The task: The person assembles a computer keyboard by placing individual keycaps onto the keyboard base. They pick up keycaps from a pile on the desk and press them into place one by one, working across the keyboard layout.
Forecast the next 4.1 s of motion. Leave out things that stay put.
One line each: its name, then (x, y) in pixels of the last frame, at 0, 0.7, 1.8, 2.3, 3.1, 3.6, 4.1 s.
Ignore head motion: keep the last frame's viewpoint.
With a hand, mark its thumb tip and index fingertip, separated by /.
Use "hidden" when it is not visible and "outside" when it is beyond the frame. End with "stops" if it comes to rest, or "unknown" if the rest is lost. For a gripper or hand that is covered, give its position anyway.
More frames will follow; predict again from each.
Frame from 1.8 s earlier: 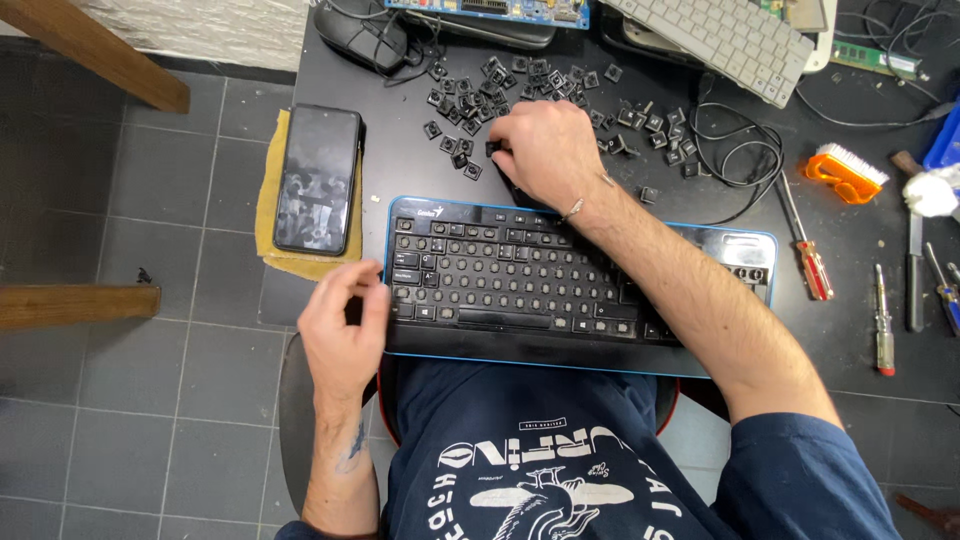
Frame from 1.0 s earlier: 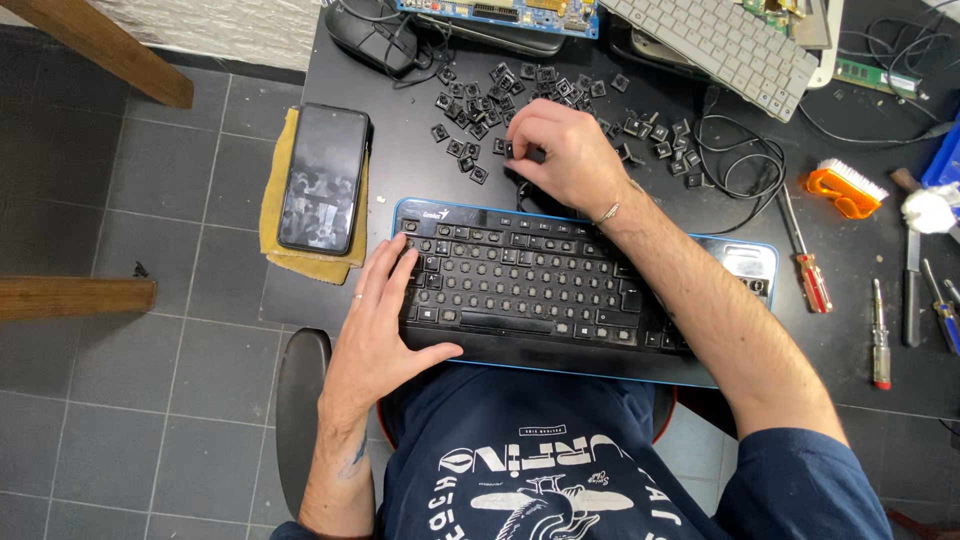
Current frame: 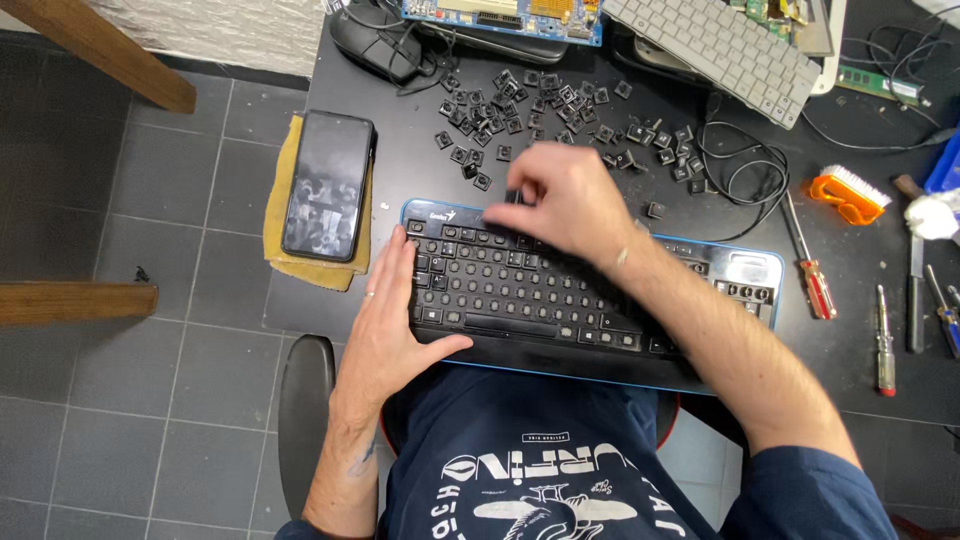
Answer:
black keycap: (501, 190) (491, 251) (464, 249) (467, 249) (468, 249) hidden hidden
left hand: (476, 346)/(412, 239) (486, 262)/(483, 246) (445, 269)/(453, 246) (449, 273)/(461, 248) stops
right hand: (494, 209)/(514, 187) (483, 275)/(494, 253) (470, 253)/(472, 242) (471, 254)/(473, 244) (470, 254)/(473, 246) stops

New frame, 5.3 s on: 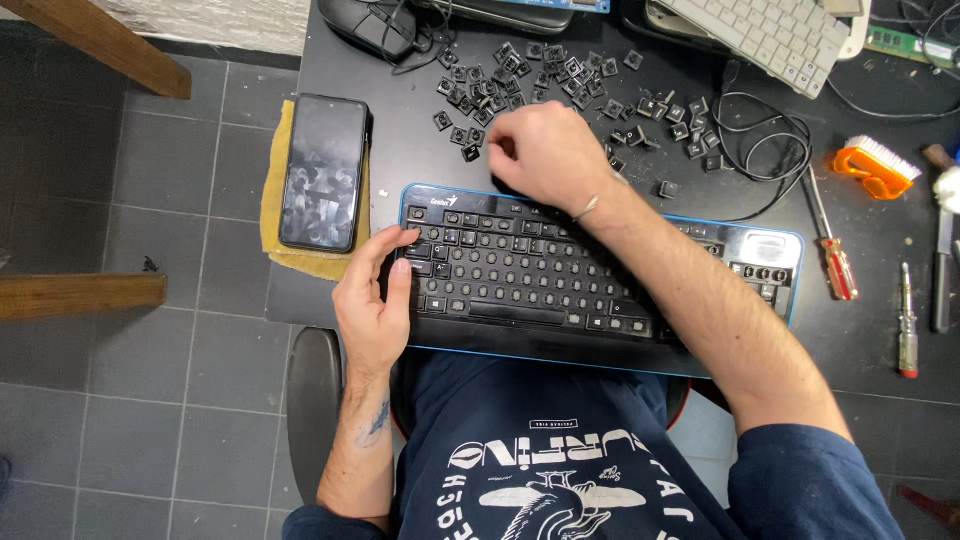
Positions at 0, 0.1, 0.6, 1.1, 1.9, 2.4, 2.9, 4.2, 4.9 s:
black keycap: (492, 152) (493, 151) (525, 143) (437, 215) (427, 232) (430, 233) hidden (433, 232) (433, 232)
black keycap: (531, 134) (531, 134) (531, 134) (531, 134) (531, 134) (531, 134) (531, 134) (532, 132) (541, 109)
left hand: (399, 262)/(397, 231) (399, 261)/(397, 230) (399, 257)/(399, 228) (412, 255)/(420, 230) (424, 239)/(424, 224) (421, 231)/(421, 225) (423, 234)/(424, 226) (398, 255)/(400, 223) (400, 254)/(400, 225)
right hand: (491, 154)/(494, 151) (500, 145)/(493, 143) (531, 154)/(516, 129) (451, 214)/(432, 207) (437, 232)/(429, 229) (444, 236)/(438, 230) (439, 236)/(438, 236) (538, 140)/(534, 125) (543, 121)/(537, 109)

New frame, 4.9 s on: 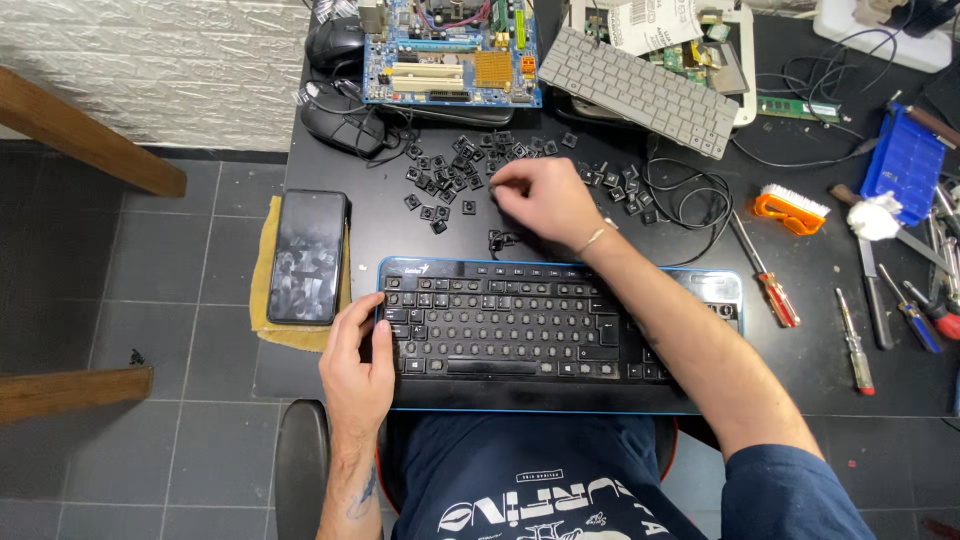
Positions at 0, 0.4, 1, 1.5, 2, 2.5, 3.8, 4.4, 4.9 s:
black keycap: (495, 187) (519, 211) (547, 288) (592, 337) (621, 355) (621, 363) (631, 358) (633, 356) (635, 350)
left hand: (379, 322)/(378, 296) (374, 321)/(377, 297) (365, 323)/(375, 300) (343, 338)/(348, 309) (543, 368)/(550, 344) (597, 378)/(605, 359) (607, 371)/(606, 362) stops
right hand: (498, 197)/(492, 188) (525, 215)/(512, 195) (555, 293)/(549, 276) (598, 343)/(603, 324) (619, 365)/(620, 357) (615, 368)/(620, 367) (622, 368)/(625, 376) stops

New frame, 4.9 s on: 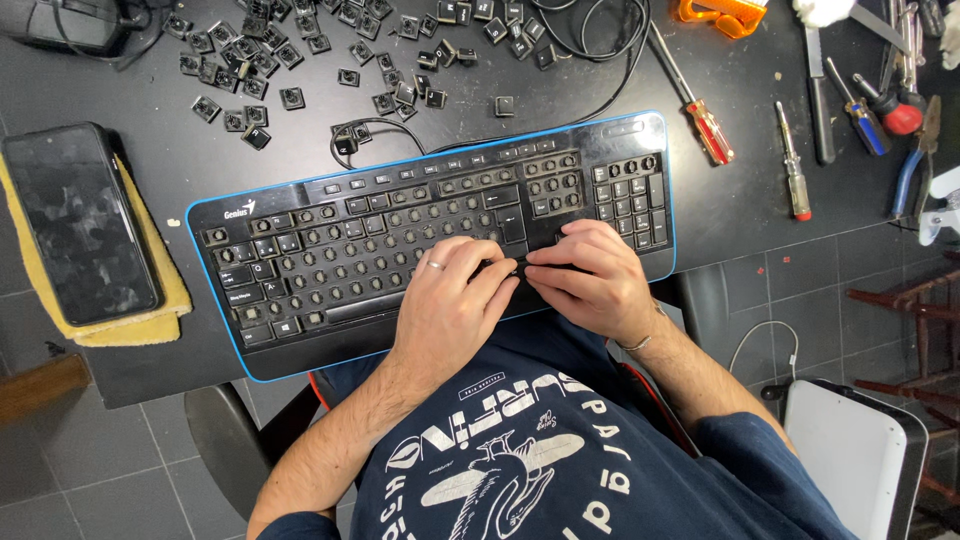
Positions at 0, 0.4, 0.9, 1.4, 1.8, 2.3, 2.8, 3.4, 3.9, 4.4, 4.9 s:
black keycap: (521, 266) (522, 266) (512, 268) (502, 269) (493, 270) stops
left hand: (514, 275)/(511, 262) (513, 274)/(512, 263) (509, 274)/(515, 264) (505, 275)/(509, 268) (387, 297)/(383, 279) (252, 294)/(218, 269) (270, 278)/(211, 240) (250, 292)/(204, 247) (242, 303)/(218, 261) stops
right hand: (528, 269)/(532, 278) (528, 270)/(529, 276) (528, 265)/(534, 277) (526, 269)/(528, 274) (503, 309)/(517, 277) (500, 316)/(516, 268) (513, 285)/(518, 249) (500, 301)/(508, 269) (488, 97)/(474, 75) (472, 6)/(447, 0) (456, 32)/(442, 13)

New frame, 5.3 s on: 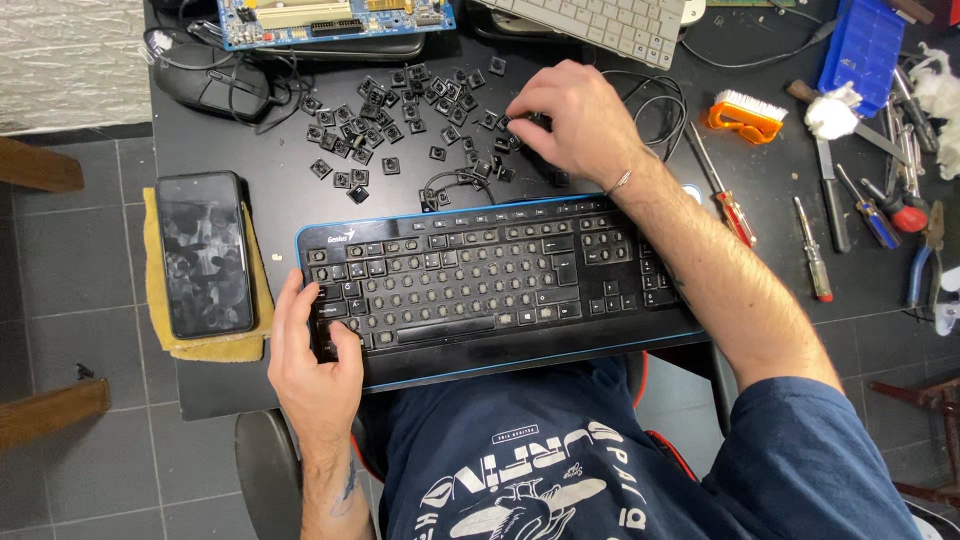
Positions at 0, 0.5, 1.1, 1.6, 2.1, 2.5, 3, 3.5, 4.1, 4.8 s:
black keycap: (466, 143) (465, 143) (458, 134) (499, 123) (498, 125) (494, 167) (487, 235) (480, 234) stops
right hand: (511, 123)/(512, 114) (477, 145)/(463, 139) (466, 133)/(465, 134) (502, 120)/(496, 120) (505, 127)/(495, 118) (492, 169)/(493, 154) (489, 238)/(482, 227) (478, 240)/(467, 239) (479, 235)/(475, 228) (475, 238)/(477, 237)

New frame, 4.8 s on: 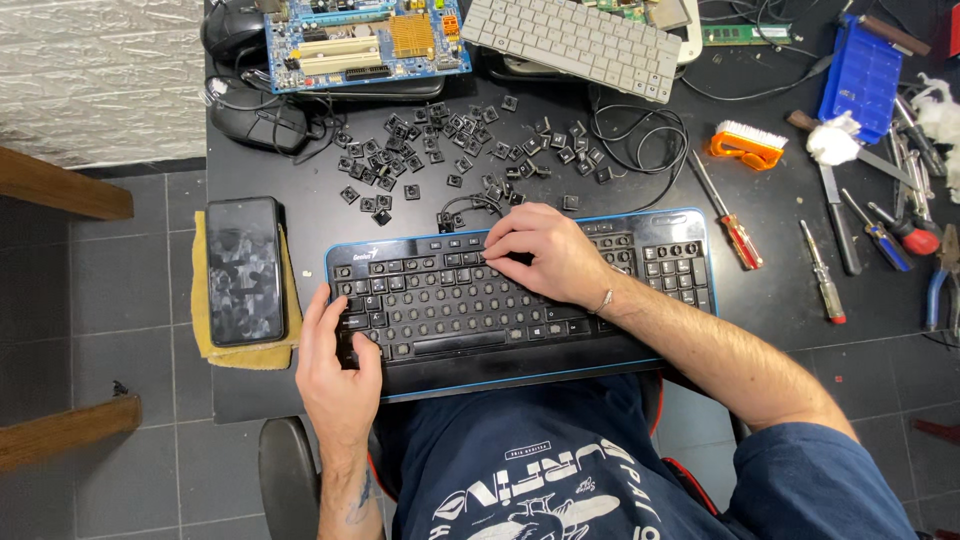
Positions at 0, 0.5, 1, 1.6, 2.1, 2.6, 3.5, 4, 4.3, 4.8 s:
left hand: (352, 338)/(344, 300) (352, 338)/(344, 300) (352, 337)/(344, 299) (353, 335)/(343, 298) (352, 336)/(341, 299) (429, 315)/(431, 270) (482, 291)/(472, 249) (468, 302)/(478, 257) (474, 303)/(480, 260) (400, 331)/(393, 292)
right hand: (486, 259)/(488, 259) (486, 258)/(483, 260) (491, 265)/(488, 265) (491, 278)/(487, 270) (478, 252)/(476, 246) (482, 252)/(479, 251) (493, 255)/(487, 257) (492, 260)/(492, 264) (491, 261)/(493, 263) (526, 192)/(519, 190)

